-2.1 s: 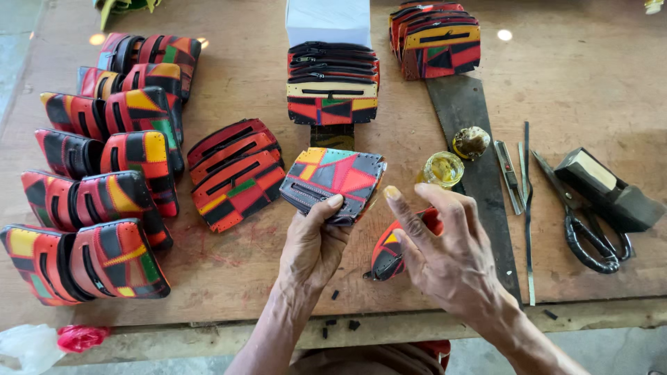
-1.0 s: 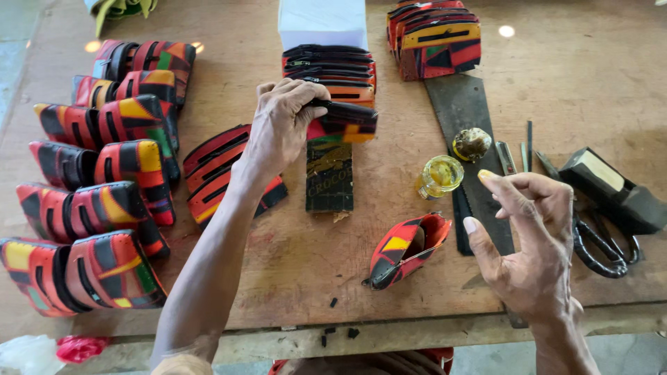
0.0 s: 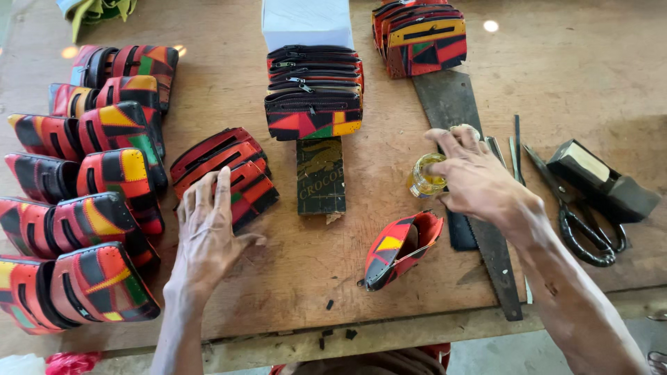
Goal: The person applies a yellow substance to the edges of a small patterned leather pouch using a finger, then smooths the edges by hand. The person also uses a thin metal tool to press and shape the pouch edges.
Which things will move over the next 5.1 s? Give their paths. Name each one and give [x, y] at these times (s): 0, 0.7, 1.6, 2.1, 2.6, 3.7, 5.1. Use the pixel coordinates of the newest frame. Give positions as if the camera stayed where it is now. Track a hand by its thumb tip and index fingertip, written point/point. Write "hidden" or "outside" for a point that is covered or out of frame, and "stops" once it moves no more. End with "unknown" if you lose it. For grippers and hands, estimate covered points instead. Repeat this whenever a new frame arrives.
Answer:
patchwork leather zip pouch: [238, 198] [128, 213] [331, 254] [330, 236] [332, 233] [260, 244] [333, 245]
left hand: [261, 238]/[222, 167] [74, 232]/[110, 167] [329, 265]/[334, 203] [317, 255]/[330, 190] [324, 247]/[330, 185] [244, 244]/[264, 219] [325, 247]/[332, 210]
right hand: [448, 203]/[427, 176] [468, 210]/[460, 188] [374, 314]/[364, 220] [361, 306]/[341, 253] [362, 289]/[339, 255] [449, 203]/[436, 170] [381, 266]/[375, 198]

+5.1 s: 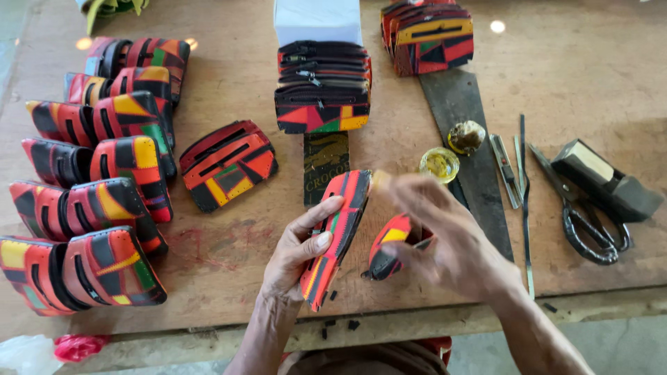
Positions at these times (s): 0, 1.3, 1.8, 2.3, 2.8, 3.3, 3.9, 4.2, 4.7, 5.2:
patchwork leather zip pouch: [337, 235] [331, 203] [334, 218] [325, 207] [338, 190] [347, 190] [343, 185] [342, 184] [345, 185] [298, 117]
left hand: [329, 237]/[336, 201] [327, 207]/[325, 176] [330, 221]/[332, 186] [315, 224]/[323, 202] [318, 215]/[325, 183] [332, 217]/[337, 183] [332, 215]/[332, 180] [331, 212]/[331, 178] [337, 215]/[335, 180] [276, 142]/[263, 95]
right hand: [384, 255]/[381, 187] [377, 283]/[342, 254] [379, 254]/[352, 228] [447, 204]/[435, 164] [469, 210]/[471, 181] [393, 252]/[387, 178] [404, 220]/[378, 197] [404, 219]/[374, 196] [391, 223]/[372, 191] [455, 200]/[474, 143]

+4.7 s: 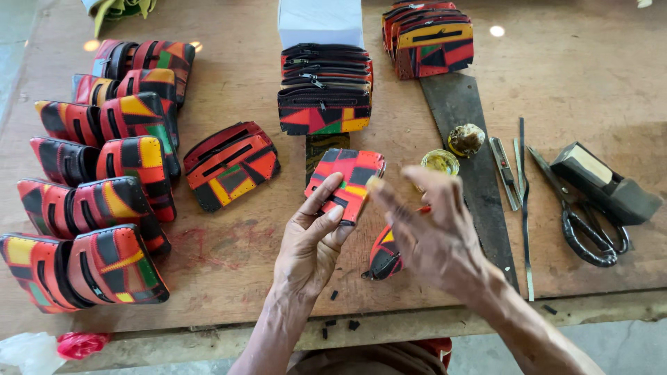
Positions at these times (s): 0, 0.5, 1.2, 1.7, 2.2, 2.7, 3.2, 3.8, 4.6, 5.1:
patchwork leather zip pouch: [345, 183] [299, 115] [322, 122] stops
patchwork leather zip pouch: [233, 173] [233, 173] [233, 173] [243, 165] [249, 237] [231, 202] [298, 229] [320, 242] [319, 222] [296, 226]
left hand: [337, 213]/[335, 178] [276, 140]/[264, 93] [297, 112]/[322, 79] [258, 195]/[233, 148] [268, 226]/[264, 201] [249, 236]/[231, 173] [303, 242]/[307, 185] [317, 258]/[332, 190] [317, 240]/[323, 175] [321, 254]/[298, 189]
right hand: [390, 221]/[372, 189] [454, 198]/[474, 141] [466, 211]/[477, 159] [449, 205]/[434, 163] [455, 194]/[442, 159] [525, 163]/[552, 123] [381, 313]/[371, 213] [372, 297]/[344, 228] [353, 283]/[328, 249] [416, 207]/[403, 161]

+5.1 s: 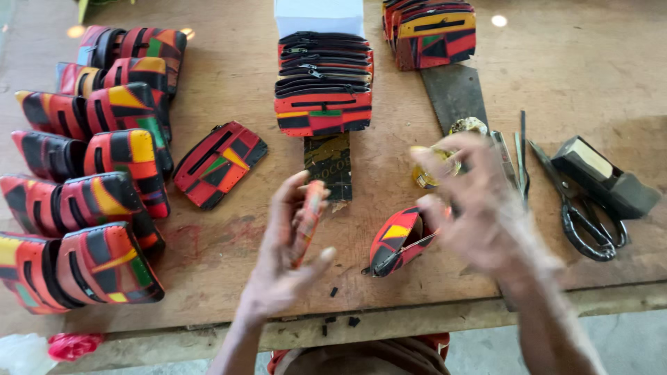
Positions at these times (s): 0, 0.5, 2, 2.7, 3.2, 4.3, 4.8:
patchwork leather zip pouch: [307, 223] [274, 243] [334, 228] [327, 209] [333, 220] [324, 207] [315, 205]
left hand: [328, 251]/[305, 184] [234, 232]/[282, 200] [328, 238]/[333, 191] [327, 221]/[324, 176] [331, 232]/[329, 182] [317, 220]/[315, 169] [304, 231]/[308, 192]
right hand: [426, 204]/[414, 156] [446, 202]/[435, 171] [378, 283]/[358, 210] [371, 286]/[345, 248] [369, 277]/[350, 242] [382, 275]/[370, 237] [458, 196]/[440, 166]

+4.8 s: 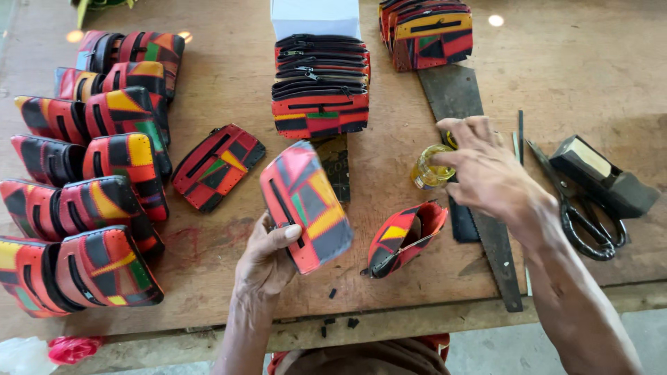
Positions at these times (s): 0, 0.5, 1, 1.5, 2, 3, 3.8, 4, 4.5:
patchwork leather zip pouch: [306, 206] [301, 202] [320, 201] [317, 198] [312, 197] [335, 125] [321, 125] stops
patchwork leather zip pouch: [219, 167] [219, 167] [219, 167] [219, 167] [219, 167] [219, 167] [231, 168] [226, 202] [251, 226]
left hand: [295, 232]/[300, 193] [294, 208]/[300, 195] [317, 211]/[328, 196] [316, 209]/[323, 198] [312, 207]/[314, 196] [324, 116]/[328, 101] [260, 185]/[227, 142] [206, 180]/[212, 156] [182, 199]/[263, 167]
right hand: [449, 193]/[431, 164] [482, 177]/[489, 147] [381, 269]/[374, 183] [378, 248]/[371, 192] [379, 252]/[355, 216] [462, 221]/[483, 170] [452, 206]/[441, 163] [439, 197]/[428, 167] [464, 201]/[467, 170]

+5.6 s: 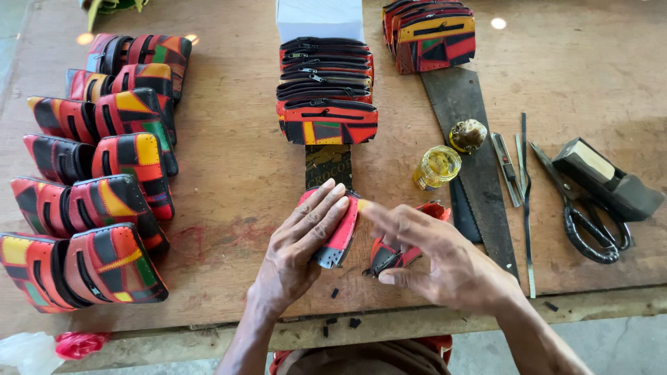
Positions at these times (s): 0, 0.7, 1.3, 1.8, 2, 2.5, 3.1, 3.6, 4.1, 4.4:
patchwork leather zip pouch: [332, 228] [335, 216] [332, 211] [332, 216] [333, 221] [316, 217] [293, 215] [328, 224] [334, 232] [331, 217]
left hand: [329, 240]/[345, 198] [315, 230]/[337, 187] [326, 225]/[335, 183] [319, 230]/[337, 189] [320, 238]/[338, 195] [316, 245]/[299, 215] [278, 217]/[273, 212] [317, 231]/[330, 194] [327, 237]/[337, 201] [324, 223]/[331, 189]
right hand: [387, 287]/[363, 212] [372, 270]/[354, 228] [364, 270]/[334, 246] [365, 274]/[343, 244] [372, 232]/[354, 188] [460, 206]/[439, 167] [476, 195]/[459, 171] [406, 266]/[403, 177] [394, 255]/[378, 180] [383, 277]/[348, 226]

